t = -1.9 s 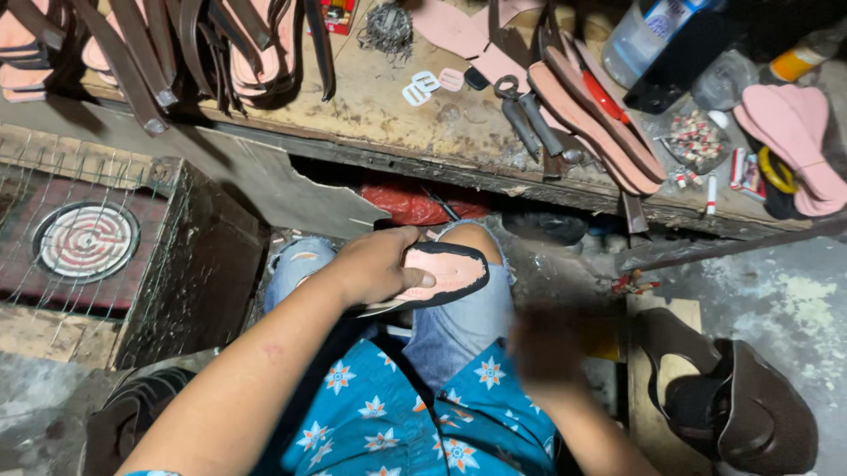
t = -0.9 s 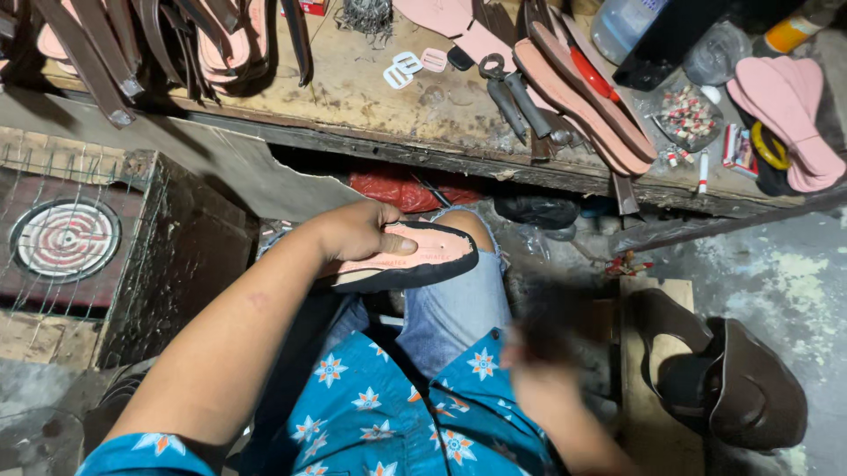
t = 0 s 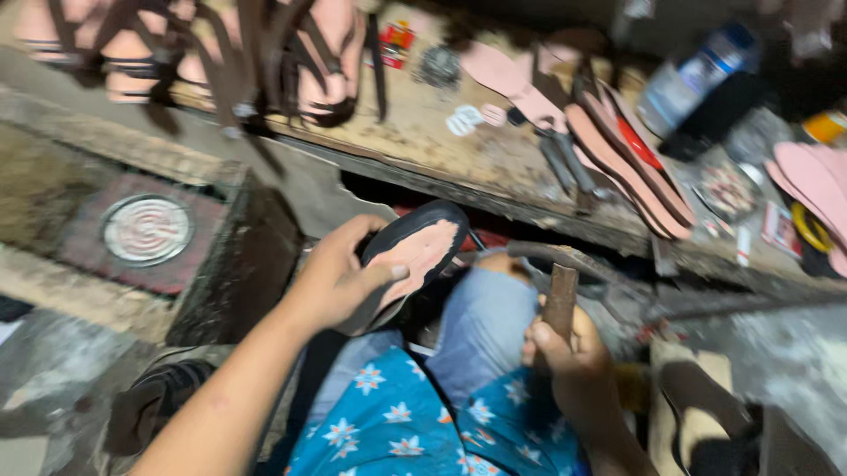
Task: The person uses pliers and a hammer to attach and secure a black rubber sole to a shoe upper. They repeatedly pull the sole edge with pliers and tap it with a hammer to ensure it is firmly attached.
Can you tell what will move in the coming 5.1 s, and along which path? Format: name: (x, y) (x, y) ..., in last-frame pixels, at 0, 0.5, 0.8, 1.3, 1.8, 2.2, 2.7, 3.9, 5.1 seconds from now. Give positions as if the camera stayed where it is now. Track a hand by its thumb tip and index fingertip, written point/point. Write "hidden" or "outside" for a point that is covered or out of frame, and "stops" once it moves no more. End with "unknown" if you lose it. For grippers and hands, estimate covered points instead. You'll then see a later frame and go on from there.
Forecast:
black shoe with pink insole on a wooden last: (404, 264) (316, 312) (316, 313) (300, 309) (282, 278) (282, 255) (319, 238) (405, 303) (389, 317)
cobbler's hammer with wooden handle: (560, 294) (435, 284) (378, 340) (408, 285) (409, 208) (476, 154) (473, 168) stops
left hand: (400, 277)/(388, 243) (336, 325)/(325, 280) (344, 322)/(337, 281) (318, 317)/(299, 279) (278, 267)/(251, 234) (294, 264)/(255, 219) (329, 248)/(300, 206) (390, 363)/(389, 261) (374, 314)/(383, 270)
right hand: (541, 328)/(537, 313) (453, 315)/(454, 257) (438, 360)/(420, 298) (427, 313)/(424, 249) (439, 243)/(440, 195) (496, 179)/(496, 145) (374, 281)/(377, 256) (443, 300)/(439, 275) (431, 258)/(417, 224)

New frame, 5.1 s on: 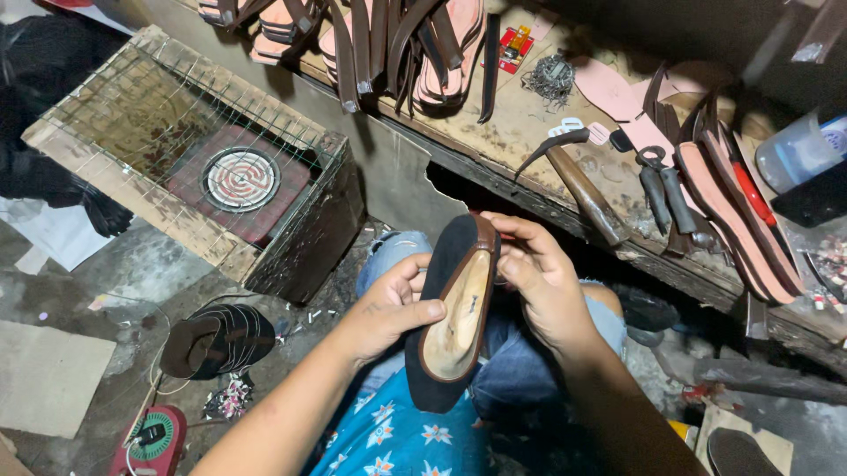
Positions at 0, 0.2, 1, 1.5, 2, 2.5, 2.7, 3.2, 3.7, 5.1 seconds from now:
black shoe with pink insole on a wooden last: (453, 311) (452, 315) (441, 315) (439, 325) (430, 322) (442, 331) (442, 333) (447, 337) (453, 341) (463, 347)
left hand: (441, 305)/(454, 264) (452, 307)/(462, 260) (441, 299)/(446, 267) (439, 299)/(415, 228) (449, 304)/(445, 221) (454, 287)/(476, 243) (458, 285)/(480, 244) (464, 294)/(490, 251) (475, 295)/(511, 261) (496, 332)/(516, 265)
right hand: (507, 263)/(497, 227) (501, 276)/(501, 231) (504, 286)/(501, 255) (474, 280)/(444, 267) (480, 293)/(477, 263) (489, 296)/(485, 282) (479, 290)/(480, 271) (496, 303)/(488, 276) (532, 332)/(500, 305) (515, 308)/(528, 294)

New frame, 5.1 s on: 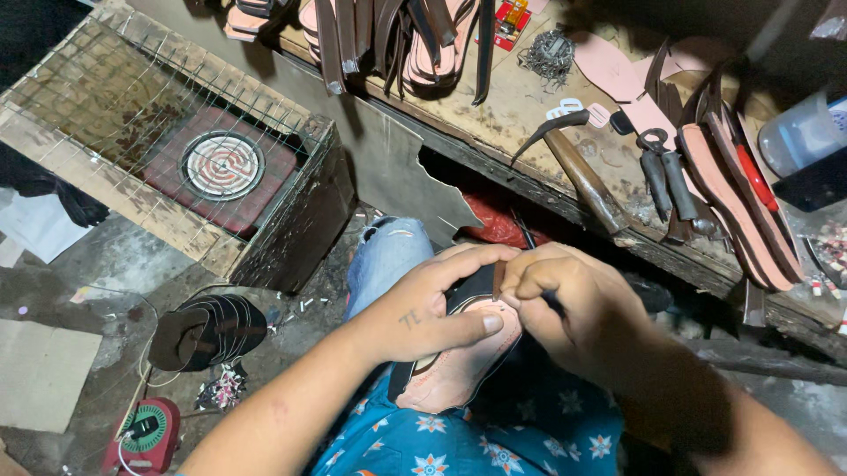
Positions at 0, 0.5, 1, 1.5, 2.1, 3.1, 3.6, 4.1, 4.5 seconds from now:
black shoe with pink insole on a wooden last: (459, 344) (454, 336) (466, 342) (464, 297) (416, 271) (452, 289) (463, 339) (457, 327) (442, 270)
pincer pliers with grey handles: (664, 175) (664, 175) (664, 175) (664, 175) (658, 166) (525, 372) (539, 456) (546, 427) (491, 327)
left hand: (493, 328)/(513, 257) (494, 342)/(504, 255) (496, 351)/(517, 263) (473, 339)/(482, 244) (447, 317)/(407, 203) (471, 326)/(459, 237) (477, 375)/(495, 308) (476, 360)/(479, 287) (448, 299)/(449, 215)
right hand: (513, 302)/(526, 288) (502, 312)/(517, 274) (514, 316)/(509, 295) (541, 321)/(575, 289) (633, 183)/(681, 153) (542, 430)/(500, 391) (559, 466)/(537, 455) (530, 439)/(536, 440) (470, 345)/(467, 319)

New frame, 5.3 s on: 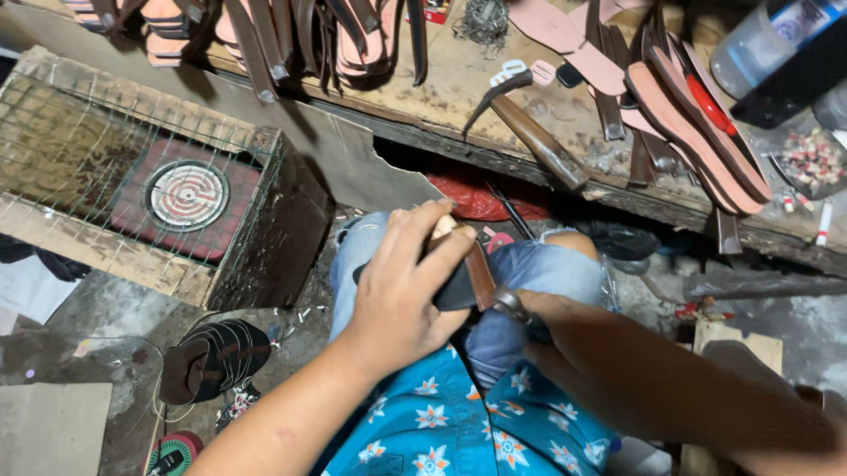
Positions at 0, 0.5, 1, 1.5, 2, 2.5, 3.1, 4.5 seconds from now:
black shoe with pink insole on a wooden last: (447, 275) (421, 218) (471, 264) (461, 272) (460, 275) (464, 284) (468, 276) (464, 263)
pincer pliers with grey handles: (523, 317) (475, 244) (562, 352) (551, 367) (556, 368) (565, 387) (559, 359) (542, 349)
left hand: (470, 299)/(469, 231) (440, 251)/(434, 180) (521, 300)/(546, 255) (508, 307)/(521, 278) (525, 308)/(523, 292) (519, 336)/(525, 326) (522, 318)/(535, 293) (504, 295)/(528, 234)
right hand: (529, 356)/(505, 311) (454, 264)/(472, 229) (543, 333)/(528, 329) (529, 356)/(515, 329) (547, 356)/(524, 346) (560, 378)/(538, 367) (538, 377)/(540, 358) (544, 367)/(536, 370)

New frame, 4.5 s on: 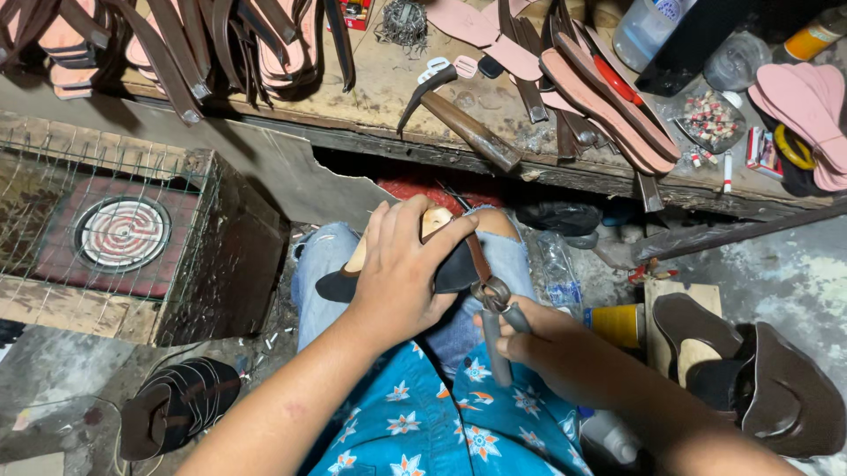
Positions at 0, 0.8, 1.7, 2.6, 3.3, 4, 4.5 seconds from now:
black shoe with pink insole on a wooden last: (417, 255) (411, 218) (379, 219) (363, 275) (369, 287) (374, 279) (369, 219)
pincer pliers with grey handles: (500, 324) (455, 254) (456, 308) (445, 336) (457, 332) (454, 324) (423, 256)
left hand: (460, 281)/(471, 218) (424, 244)/(410, 160) (396, 252)/(365, 157) (389, 308)/(352, 213) (387, 330)/(386, 228) (395, 312)/(375, 219) (383, 256)/(359, 167)
right hand: (509, 344)/(501, 348) (441, 264)/(450, 243) (455, 320)/(423, 296) (452, 328)/(420, 319) (451, 332)/(455, 362) (435, 343)/(438, 340) (407, 268)/(411, 245)

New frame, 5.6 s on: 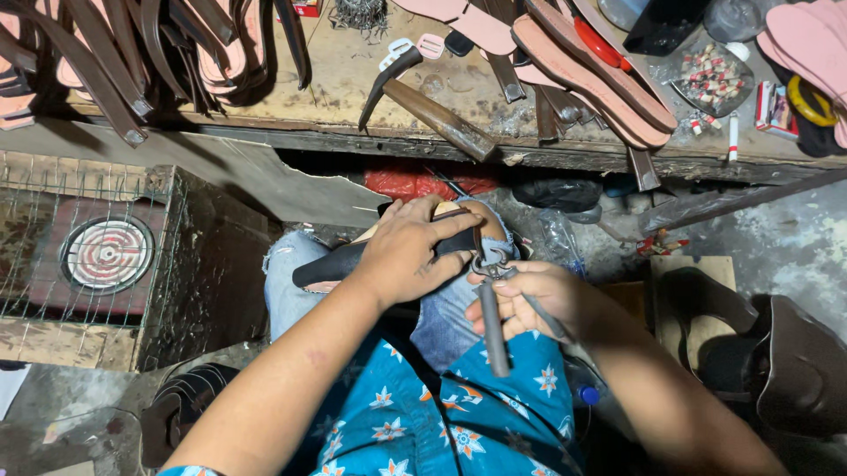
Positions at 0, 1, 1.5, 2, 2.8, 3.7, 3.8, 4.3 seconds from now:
pincer pliers with grey handles: (506, 304) (492, 324) (492, 312) (500, 317) (482, 302) (500, 326) (500, 324) (522, 324)
left hand: (464, 262)/(477, 218) (456, 269)/(461, 225) (459, 274)/(464, 237) (467, 284)/(473, 247) (466, 249)/(468, 206) (473, 267)/(474, 228) (474, 264)/(474, 226) (432, 209)/(443, 179)
right hand: (504, 282)/(474, 281) (493, 335)/(470, 309) (492, 310)/(474, 301) (486, 333)/(480, 316) (491, 296)/(459, 279) (495, 316)/(474, 316) (491, 309)/(468, 310) (513, 352)/(510, 299)

